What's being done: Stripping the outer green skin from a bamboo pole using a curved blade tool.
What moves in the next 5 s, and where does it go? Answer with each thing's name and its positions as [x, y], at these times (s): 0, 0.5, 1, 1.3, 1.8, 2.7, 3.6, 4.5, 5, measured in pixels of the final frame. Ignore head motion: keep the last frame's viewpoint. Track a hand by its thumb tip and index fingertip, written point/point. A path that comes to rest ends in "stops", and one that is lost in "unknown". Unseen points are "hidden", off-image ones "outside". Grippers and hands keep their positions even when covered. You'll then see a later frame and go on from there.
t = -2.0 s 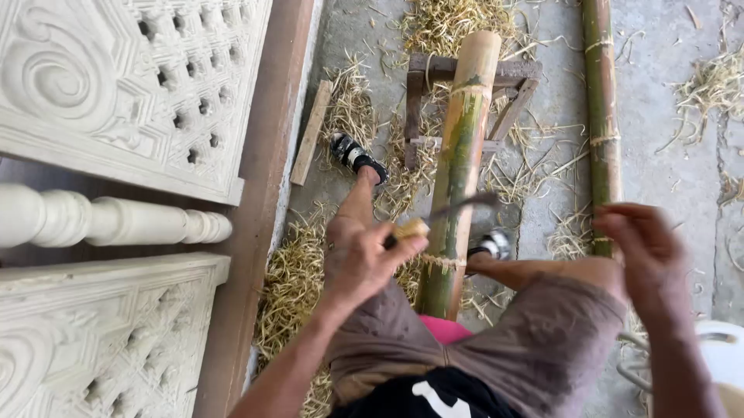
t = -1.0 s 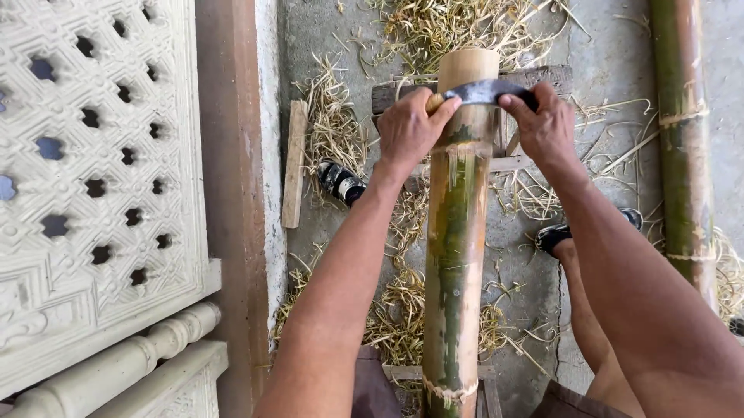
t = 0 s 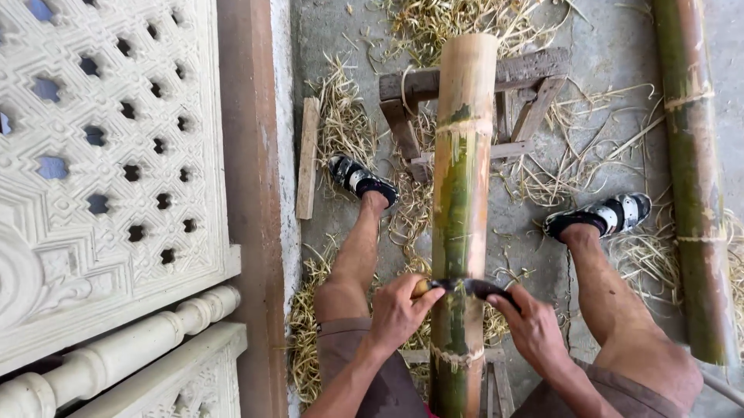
curved blade with wooden handle: [467, 286] [474, 105] [477, 111] [476, 105] [475, 195] [478, 91] [479, 112] [478, 181] [484, 102]
left hand: [439, 285]/[423, 286] [454, 112]/[433, 129] [462, 119]/[433, 134] [458, 117]/[434, 134] [454, 197]/[428, 210] [456, 99]/[435, 115] [457, 117]/[439, 142] [459, 183]/[437, 195] [460, 113]/[438, 127]
right hand: [496, 293]/[512, 304] [497, 106]/[512, 118] [492, 116]/[510, 122] [492, 116]/[512, 125] [495, 212]/[509, 212] [499, 102]/[507, 111] [504, 106]/[515, 117] [504, 195]/[507, 198] [505, 110]/[518, 120]

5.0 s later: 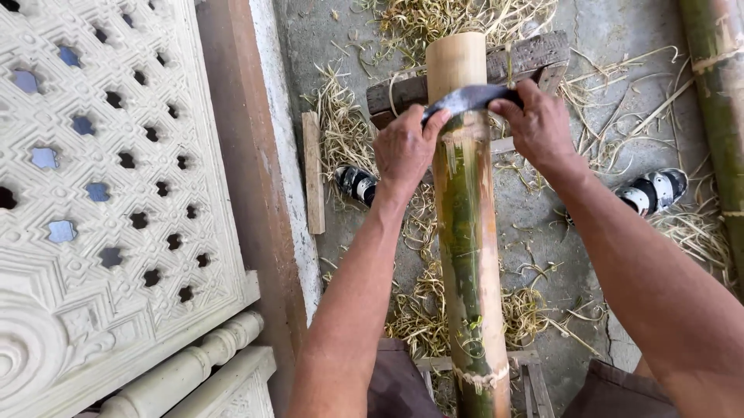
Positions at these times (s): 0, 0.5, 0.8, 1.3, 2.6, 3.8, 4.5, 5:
curved blade with wooden handle: [471, 96] [477, 174] [471, 120] [478, 177] [472, 114] [404, 274] [388, 255] [453, 201]
left hand: [445, 115]/[425, 130] [452, 188]/[429, 197] [449, 136]/[422, 150] [457, 192]/[434, 204] [451, 136]/[427, 150] [378, 303]/[384, 317] [363, 290]/[370, 305] [425, 216]/[410, 231]
right hand: [495, 102]/[513, 109] [506, 187]/[511, 180] [491, 125]/[516, 130] [500, 185]/[521, 191] [491, 121]/[511, 121] [741, 287]/[693, 303] [630, 296]/[641, 301] [542, 187]/[542, 164]

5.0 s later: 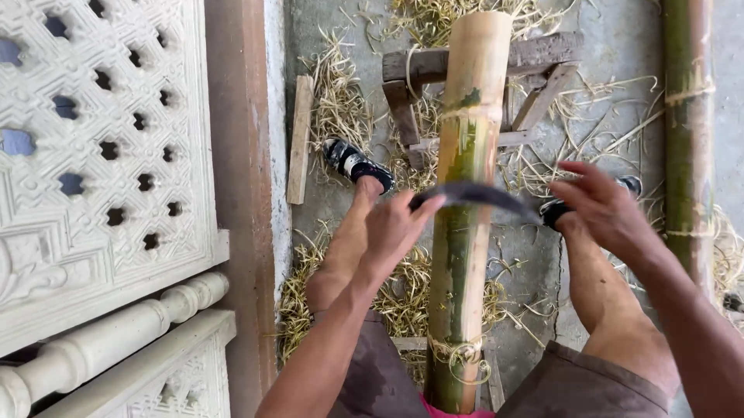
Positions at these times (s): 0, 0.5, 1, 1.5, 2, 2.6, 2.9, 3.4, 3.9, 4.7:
curved blade with wooden handle: [467, 192] [486, 49] [482, 89] [457, 277] [487, 51] [494, 107] [489, 170] [459, 307] [474, 64] [473, 146]
left hand: [438, 203]/[418, 217] [466, 63]/[437, 79] [462, 102]/[435, 115] [438, 273]/[410, 281] [466, 60]/[440, 77] [474, 115]/[443, 128] [470, 180]/[440, 190] [443, 312]/[416, 318] [455, 77]/[430, 92] [455, 159]/[430, 171]
right hand: [559, 189]/[558, 169] [509, 62]/[524, 75] [508, 102]/[520, 114] [490, 296]/[508, 306] [508, 68]/[525, 77] [512, 123]/[520, 127] [508, 185]/[528, 196] [488, 330]/[499, 329] [494, 71]/[514, 85] [498, 155]/[518, 168]

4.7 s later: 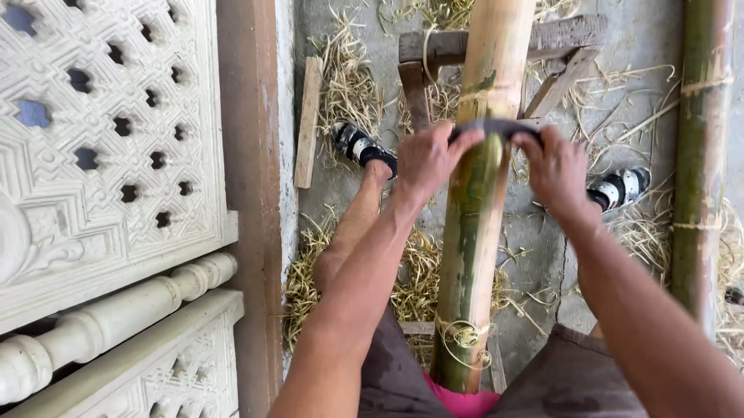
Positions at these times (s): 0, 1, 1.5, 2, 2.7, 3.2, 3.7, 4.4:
curved blade with wooden handle: [495, 127] [494, 45] [496, 69] [488, 174] [506, 29] [493, 145] [494, 98] [492, 29]
left hand: [478, 139]/[449, 152] [473, 55]/[446, 71] [476, 85]/[449, 101] [470, 176]/[453, 178] [484, 33]/[457, 50] [470, 144]/[451, 150] [474, 109]/[449, 121] [470, 44]/[445, 60]
right hand: [520, 138]/[539, 153] [517, 54]/[539, 59] [518, 75]/[541, 89] [515, 188]/[509, 190] [531, 40]/[551, 45] [515, 156]/[525, 164] [520, 103]/[538, 116] [513, 46]/[537, 49]

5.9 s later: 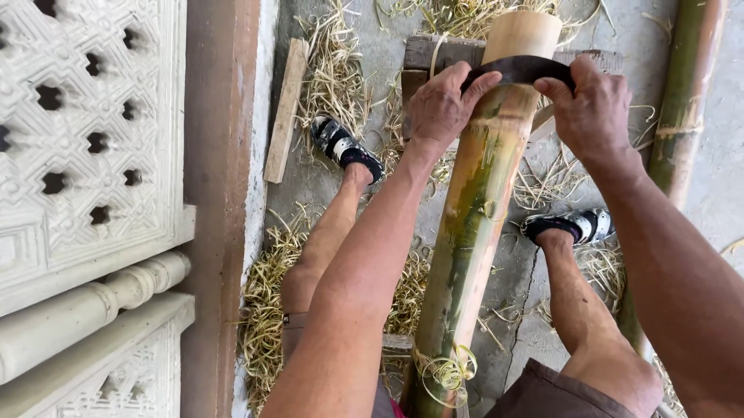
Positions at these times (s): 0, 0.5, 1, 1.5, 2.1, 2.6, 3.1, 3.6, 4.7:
curved blade with wooden handle: [520, 69] [512, 90] [501, 116] [529, 47] [516, 107] [524, 98] [502, 187] [523, 126] [453, 328]
left hand: [497, 81]/[463, 92] [487, 100]/[463, 112] [470, 130]/[454, 136] [508, 58]/[477, 66] [493, 116]/[463, 130] [503, 106]/[472, 115] [483, 195]/[452, 197] [503, 132]/[471, 138] [433, 332]/[408, 333]
right hand: [540, 80]/[565, 91] [536, 107]/[548, 113] [528, 119]/[549, 127] [545, 63]/[570, 73] [536, 125]/[557, 136] [548, 113]/[552, 113] [528, 193]/[541, 208] [539, 140]/[558, 150] [473, 351]/[485, 359]

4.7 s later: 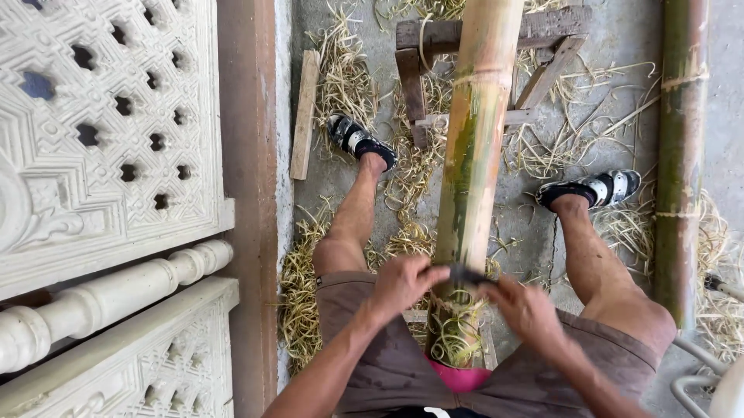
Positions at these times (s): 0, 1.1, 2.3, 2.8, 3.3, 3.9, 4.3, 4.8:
curved blade with wooden handle: [464, 275] [484, 233] [499, 164] [475, 306] [522, 75] [496, 256] [489, 239] [477, 305]
left hand: [445, 279]/[422, 285] [464, 242]/[441, 246] [475, 173]/[454, 183] [457, 311]/[434, 316] [499, 84]/[473, 98] [480, 265]/[457, 273] [466, 247]/[445, 257] [461, 313]/[436, 321]
right hand: [486, 294]/[499, 302] [504, 242]/[523, 254] [517, 173]/[537, 183] [495, 319]/[507, 324] [538, 86]/[558, 95] [516, 264]/[529, 270] [512, 249]/[520, 250] [497, 314]/[512, 317]

